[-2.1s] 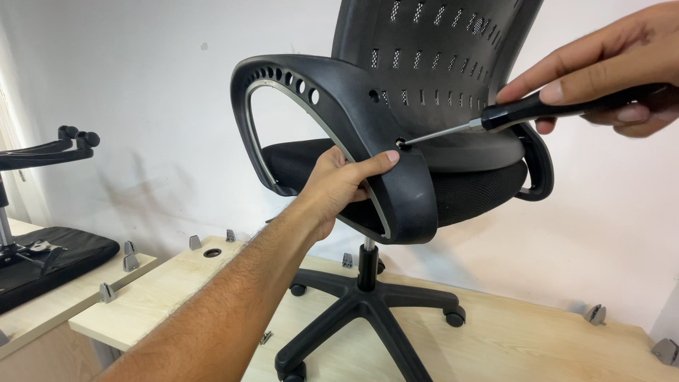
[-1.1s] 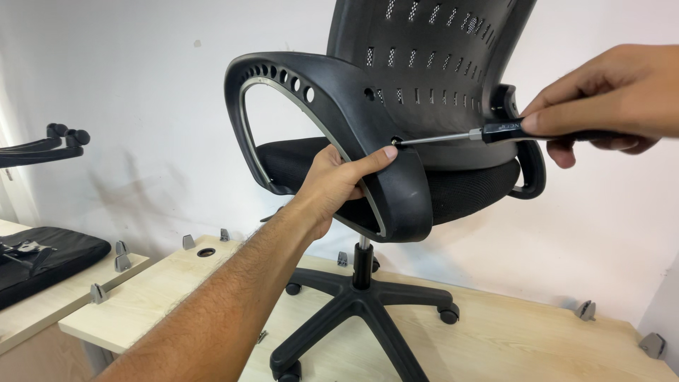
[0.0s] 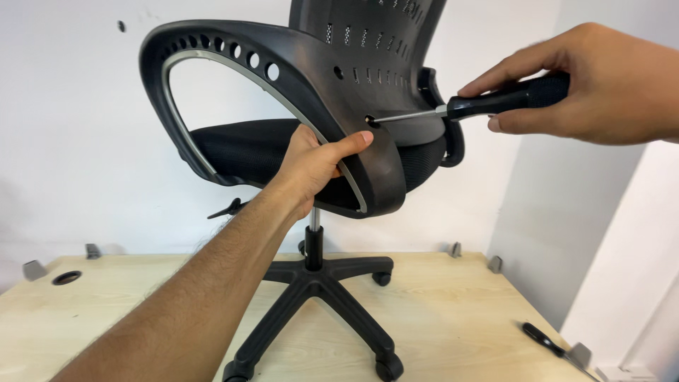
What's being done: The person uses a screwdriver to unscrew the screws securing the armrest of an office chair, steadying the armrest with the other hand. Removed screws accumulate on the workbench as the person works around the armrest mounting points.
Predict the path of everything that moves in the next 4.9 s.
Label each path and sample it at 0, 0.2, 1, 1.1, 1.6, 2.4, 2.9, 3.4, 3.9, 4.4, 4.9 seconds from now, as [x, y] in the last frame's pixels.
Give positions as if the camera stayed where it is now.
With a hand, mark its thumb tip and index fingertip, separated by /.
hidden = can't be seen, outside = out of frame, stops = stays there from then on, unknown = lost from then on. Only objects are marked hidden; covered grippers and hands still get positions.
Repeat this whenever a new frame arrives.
black-handled Phillips screwdriver: [472, 106] [477, 109] [466, 108] [465, 110] [463, 107] [455, 119] [448, 121] [430, 117] [428, 120] [410, 117] [411, 109]
left hand: [368, 138]/[350, 140] [370, 138]/[358, 138] [361, 138]/[345, 136] [360, 139]/[338, 133] [355, 134]/[330, 131] [353, 129]/[326, 130] [351, 132]/[311, 125] [335, 131]/[314, 130] [327, 129]/[306, 123] [324, 134]/[279, 134] [324, 126]/[283, 134]
right hand: [493, 126]/[476, 102] [497, 131]/[497, 109] [492, 112]/[476, 97] [493, 125]/[472, 102] [503, 74]/[496, 110] [472, 118]/[476, 125] [484, 90]/[479, 112] [447, 136]/[422, 109] [458, 97]/[441, 126] [430, 131]/[417, 104] [447, 105]/[467, 101]

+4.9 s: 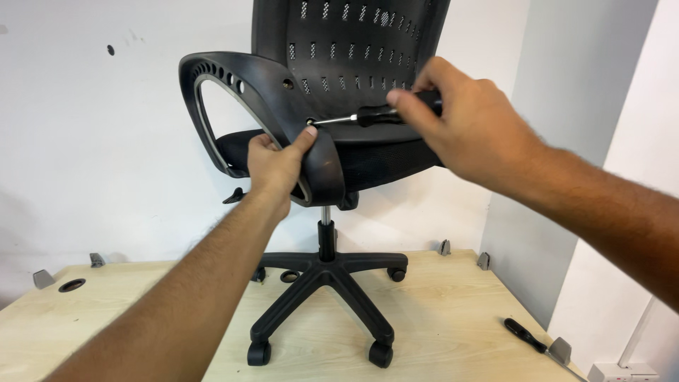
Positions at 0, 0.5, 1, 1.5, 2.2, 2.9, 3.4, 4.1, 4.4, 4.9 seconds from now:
black-handled Phillips screwdriver: [376, 115] [370, 117] [359, 112] [374, 97] [333, 105] [334, 102] [404, 161] [432, 248] [428, 292] [428, 310]
metal screw: [310, 122] [310, 122] [310, 122] [310, 122] [314, 122] [312, 120] [325, 111] stops
black office chair: [331, 158] [333, 159] [333, 157] [332, 157] [337, 162] [337, 161] [334, 157] [347, 157] stops
left hand: [311, 132]/[278, 139] [297, 127]/[292, 138] [297, 127]/[293, 138] [298, 124]/[292, 136] [310, 127]/[299, 138] [312, 125]/[300, 137] [315, 127]/[294, 132] [396, 253]/[374, 245] [435, 316]/[421, 315] [433, 314]/[418, 326]
right hand: [402, 110]/[424, 106] [393, 101]/[412, 107] [375, 106]/[380, 92] [395, 104]/[401, 72] [318, 134]/[321, 123] [318, 131]/[322, 120] [348, 139]/[356, 132] [423, 205]/[417, 206] [443, 265]/[437, 261] [527, 322]/[538, 289]

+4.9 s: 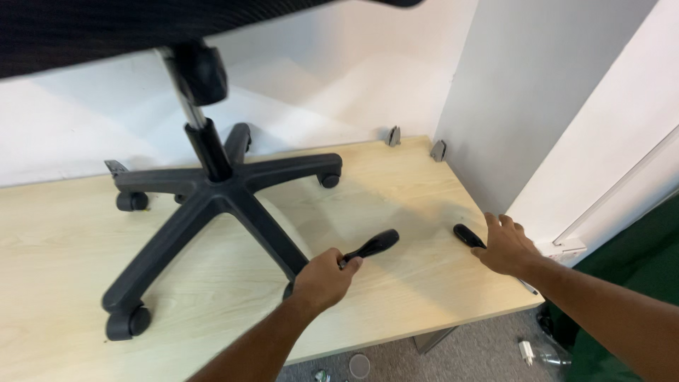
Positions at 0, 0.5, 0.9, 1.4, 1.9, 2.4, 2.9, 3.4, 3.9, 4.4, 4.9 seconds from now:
black-handled Phillips screwdriver: [355, 255] [356, 253] [351, 251] [49, 167] outside outside outside outside outside outside outside
black-handled flathead screwdriver: [480, 246] [462, 246] [429, 203] [469, 74] outside hidden hidden hidden hidden hidden hidden
black office chair: [191, 42] [191, 42] [191, 42] [191, 42] [184, 36] [179, 36] [181, 35] [186, 41] [187, 39] [188, 48] [183, 44]
left hand: [360, 261]/[344, 274] [355, 255]/[348, 262] [363, 265]/[351, 248] [150, 137]/[145, 163] outside outside outside outside outside outside outside
right hand: [472, 252]/[489, 213] [451, 249]/[461, 250] [418, 206]/[433, 205] [525, 12]/[523, 72] outside unknown

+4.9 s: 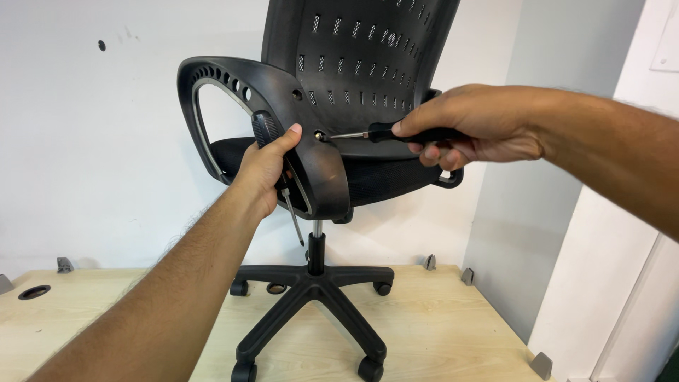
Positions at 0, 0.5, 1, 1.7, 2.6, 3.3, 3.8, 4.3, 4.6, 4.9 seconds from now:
black-handled flathead screwdriver: [384, 132] [384, 143] [390, 143] [382, 134] [392, 145] [393, 155] [394, 135] [396, 146] stops
right hand: [399, 131]/[416, 148] [388, 150]/[394, 159] [405, 145]/[404, 155] [414, 158]/[392, 131] [416, 127]/[402, 150] [404, 160]/[401, 178] [427, 122]/[423, 138] [432, 136]/[414, 153] [432, 133]/[402, 155] [436, 132]/[403, 155]

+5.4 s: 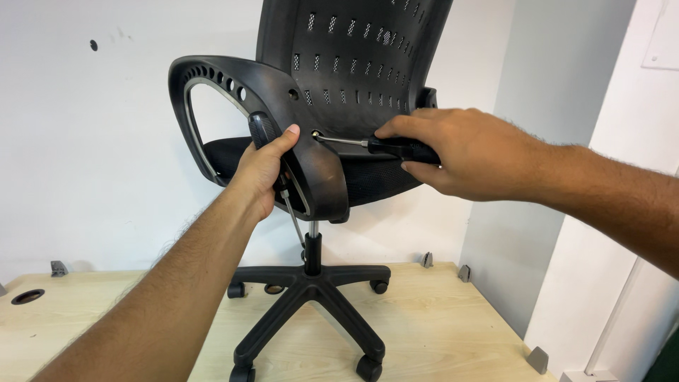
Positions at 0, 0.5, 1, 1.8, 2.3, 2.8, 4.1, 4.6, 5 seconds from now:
black-handled flathead screwdriver: [383, 145] [391, 151] [397, 153] [389, 154] [384, 145] [390, 149] stops
right hand: [400, 173]/[382, 134] [423, 141]/[403, 170] [428, 143]/[402, 168] [391, 163]/[388, 181] [398, 140]/[401, 149] [399, 167]/[394, 149] [405, 166]/[405, 152] [415, 129]/[406, 147] [422, 138]/[408, 149]

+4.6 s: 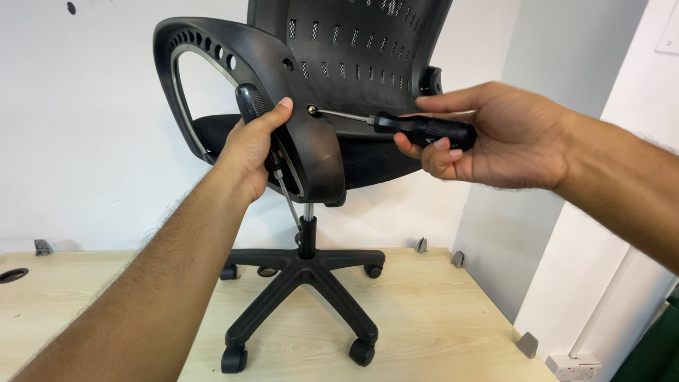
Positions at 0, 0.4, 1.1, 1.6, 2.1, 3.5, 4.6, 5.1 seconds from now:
black-handled flathead screwdriver: [390, 123] [389, 123] [379, 112] [385, 122] [386, 112] [391, 129] [335, 85] [395, 116]
metal screw: [312, 109] [312, 109] [312, 109] [312, 109] [312, 109] [312, 109] [315, 107] [352, 127]
right hand: [419, 103]/[407, 124] [426, 114]/[409, 127] [400, 135]/[387, 106] [392, 135]/[403, 143] [412, 126]/[396, 100] [403, 130]/[396, 141] [321, 121]/[322, 112] [365, 131]/[366, 129]

